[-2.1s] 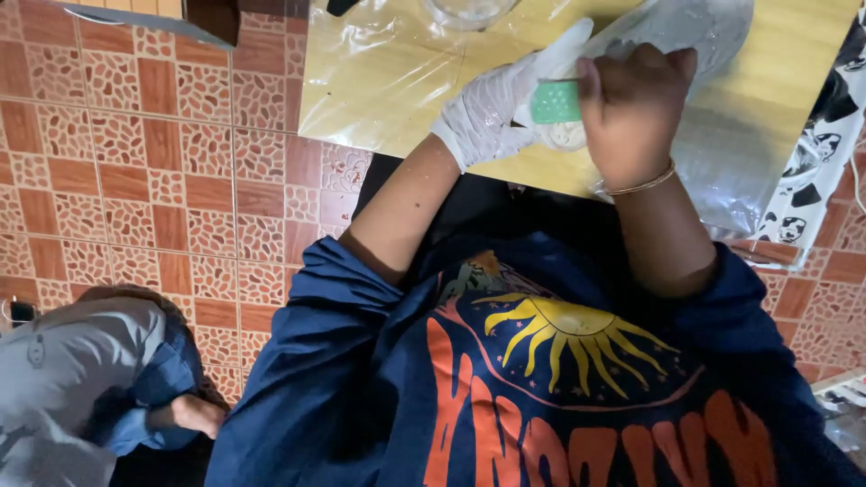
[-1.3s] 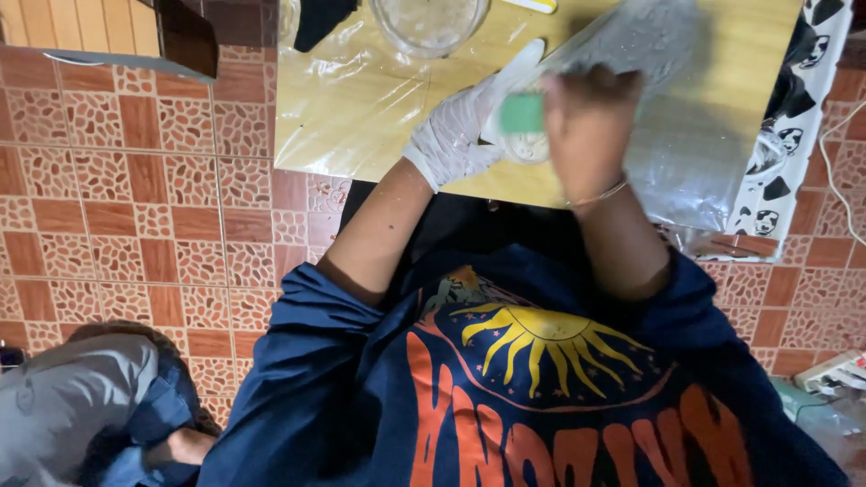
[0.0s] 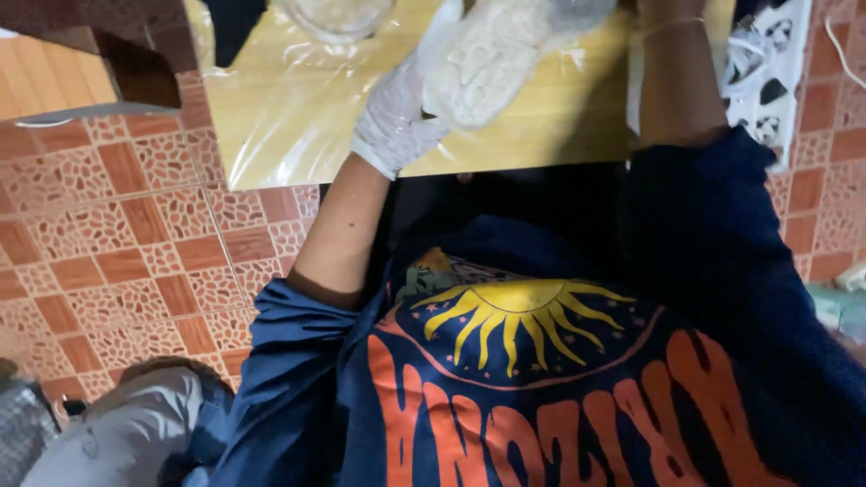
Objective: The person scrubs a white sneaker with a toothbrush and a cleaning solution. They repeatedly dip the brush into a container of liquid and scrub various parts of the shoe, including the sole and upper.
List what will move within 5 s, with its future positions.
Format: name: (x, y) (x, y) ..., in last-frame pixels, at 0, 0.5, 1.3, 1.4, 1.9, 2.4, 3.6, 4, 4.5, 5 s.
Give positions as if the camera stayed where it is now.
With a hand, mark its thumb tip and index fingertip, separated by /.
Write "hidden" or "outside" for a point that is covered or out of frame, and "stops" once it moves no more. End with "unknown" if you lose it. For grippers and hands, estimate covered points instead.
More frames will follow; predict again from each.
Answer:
white sneaker: (503, 41) (528, 17) (549, 23) (544, 34) (553, 44) (538, 56) (475, 112) (474, 120) (498, 103) (505, 44)
green scrub brush: outside outside (659, 39) (670, 41) (648, 51) (649, 61) outside outside outside outside
left hand: (462, 64)/(473, 35) (453, 40)/(443, 7) (517, 115)/(528, 27) (506, 127)/(542, 48) (476, 97)/(522, 114) (503, 143)/(529, 114) (446, 172)/(412, 91) (453, 172)/(421, 84) (489, 177)/(439, 54) (489, 72)/(438, 14)

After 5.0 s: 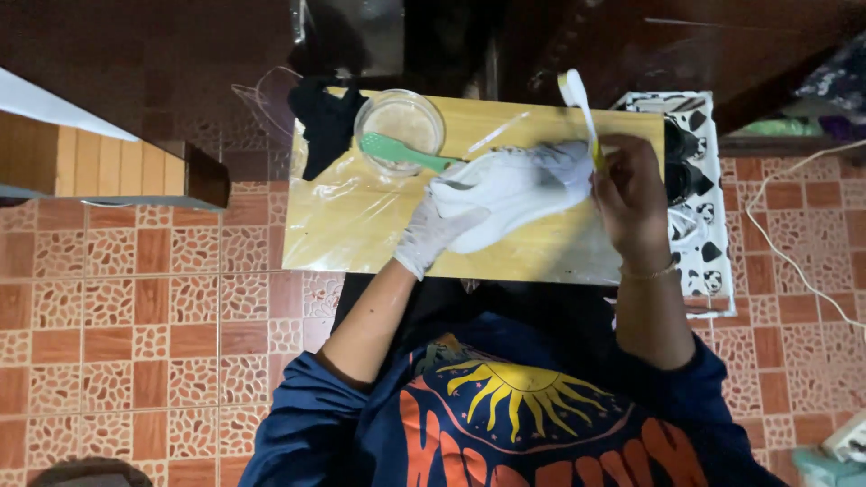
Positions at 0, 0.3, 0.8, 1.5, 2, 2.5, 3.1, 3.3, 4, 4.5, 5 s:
white sneaker: (514, 189) (519, 179) (517, 175) (518, 179) (533, 183) (547, 187) (543, 190) (545, 183) (535, 183) stops
yellow and white toothbrush: (593, 138) (529, 260) (569, 230) (525, 252) (568, 240) (533, 247) (533, 252) (594, 211) (574, 227) (573, 220) (609, 188)
left hand: (504, 204)/(470, 167) (498, 192)/(470, 162) (496, 189)/(466, 161) (510, 171)/(454, 152) (532, 169)/(469, 149) (526, 178)/(476, 157) (517, 196)/(482, 162) (515, 196)/(479, 161) (504, 181)/(472, 157) stops
right hand: (592, 172)/(598, 140) (549, 274)/(540, 246) (567, 261)/(565, 248) (545, 269)/(538, 243) (562, 260)/(562, 244) (560, 269)/(552, 261) (571, 261)/(564, 250) (602, 238)/(598, 233) (596, 241)/(592, 230) (594, 219)/(594, 210) (612, 199)/(616, 193)

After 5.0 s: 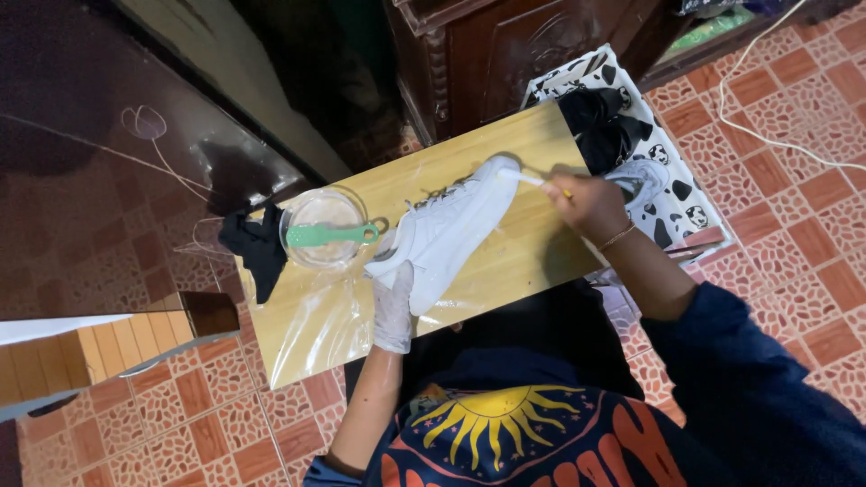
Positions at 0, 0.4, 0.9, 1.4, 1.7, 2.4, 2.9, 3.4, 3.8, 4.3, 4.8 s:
yellow and white toothbrush: (547, 185) (549, 210) (481, 282) (517, 246) (478, 303) (482, 274) (514, 236) (514, 260) (519, 255) (529, 239) (574, 184)
left hand: (418, 248)/(390, 230) (416, 249)/(383, 234) (416, 252)/(388, 236) (415, 246)/(386, 238) (416, 251)/(386, 238) (419, 258)/(392, 237) (416, 258)/(394, 239) (417, 259)/(393, 239) (417, 257)/(391, 238) (423, 259)/(393, 238) (432, 269)/(397, 239)
right hand: (543, 202)/(546, 194) (534, 226)/(546, 222) (496, 286)/(498, 280) (514, 259)/(519, 255) (484, 294)/(489, 287) (473, 280)/(499, 267) (509, 245)/(532, 241) (496, 273)/(527, 266) (501, 270)/(532, 265) (523, 234)/(544, 234) (560, 198)/(576, 206)

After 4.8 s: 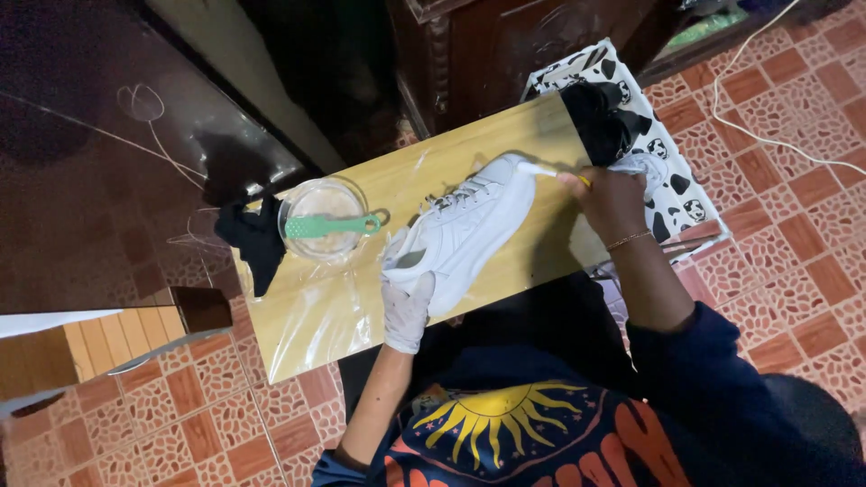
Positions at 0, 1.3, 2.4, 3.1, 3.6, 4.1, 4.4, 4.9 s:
white sneaker: (463, 230) (450, 224) (460, 262) (477, 241) (485, 247) stops
yellow and white toothbrush: (574, 177) (509, 233) (365, 193) (536, 229) (511, 278) (542, 229) (554, 190) (525, 220)
left hand: (435, 262)/(398, 233) (419, 246)/(394, 228) (461, 312)/(414, 249) (454, 264)/(464, 266) (447, 285)/(451, 264) (449, 290)/(450, 263) (447, 290)/(446, 260) (446, 296)/(442, 262)
right hand: (561, 192)/(576, 199) (497, 246)/(527, 239) (379, 192)/(366, 190) (546, 246)/(529, 215) (546, 288)/(524, 271) (561, 270)/(536, 248) (565, 231)/(549, 208) (551, 239)/(538, 221)

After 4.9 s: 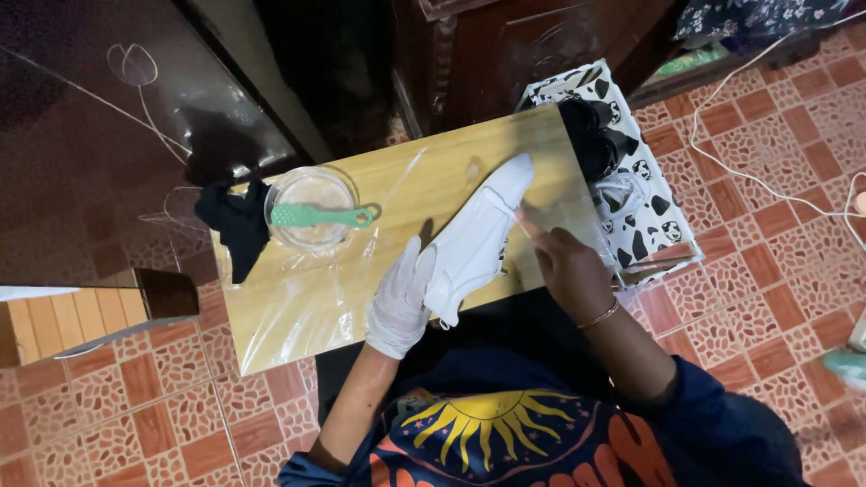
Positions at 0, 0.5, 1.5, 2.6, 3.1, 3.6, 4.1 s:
yellow and white toothbrush: (517, 218) (551, 188) (536, 183) (501, 233) (463, 285) (489, 243) (463, 274)
left hand: (432, 288)/(431, 253) (434, 289)/(429, 252) (433, 285)/(436, 253) (462, 334)/(417, 248) (447, 315)/(391, 234) (439, 303)/(391, 229) (440, 304)/(389, 226)
right hand: (540, 238)/(530, 219) (551, 215)/(548, 184) (543, 222)/(535, 204) (509, 258)/(508, 244) (492, 294)/(479, 283) (499, 275)/(494, 266) (484, 291)/(471, 281)

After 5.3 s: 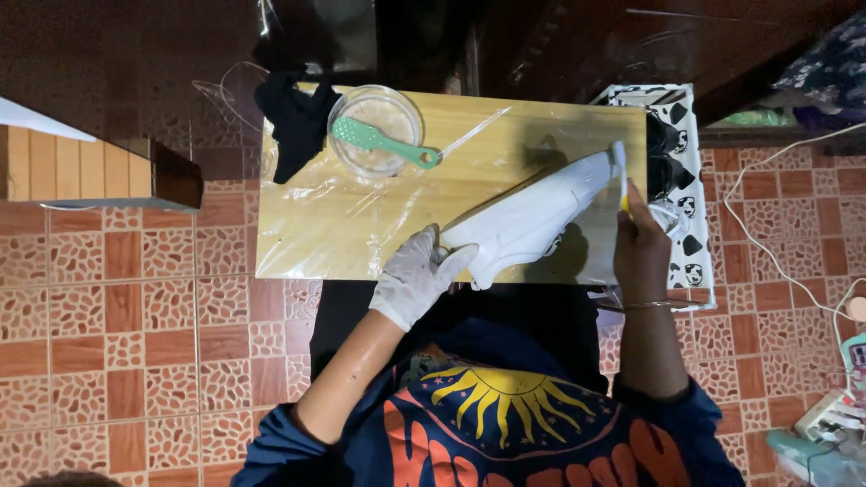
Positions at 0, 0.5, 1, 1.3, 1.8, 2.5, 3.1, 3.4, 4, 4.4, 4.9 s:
white sneaker: (525, 219) (537, 226) (483, 214) (463, 233) (466, 221) (516, 190) (526, 194) (531, 196) (522, 193) stops
yellow and white toothbrush: (624, 196) (615, 198) (574, 199) (446, 123) (522, 111) (601, 194) (590, 216) (576, 221) (609, 200) (593, 209) (604, 198)
left hand: (463, 247)/(438, 232) (511, 241)/(474, 226) (485, 269)/(443, 186) (472, 269)/(416, 185) (485, 231)/(422, 139) (543, 217)/(484, 106) (542, 220)/(495, 107) (542, 224)/(494, 112) (540, 227)/(497, 120) (527, 232)/(497, 123) (551, 219)/(494, 119)
right hand: (621, 216)/(627, 182) (613, 222)/(620, 193) (579, 222)/(579, 194) (466, 137)/(451, 119) (531, 141)/(529, 125) (587, 204)/(629, 200) (554, 227)/(612, 205) (557, 229)/(615, 209) (574, 224)/(620, 200) (567, 221)/(625, 204) (570, 219)/(635, 202)

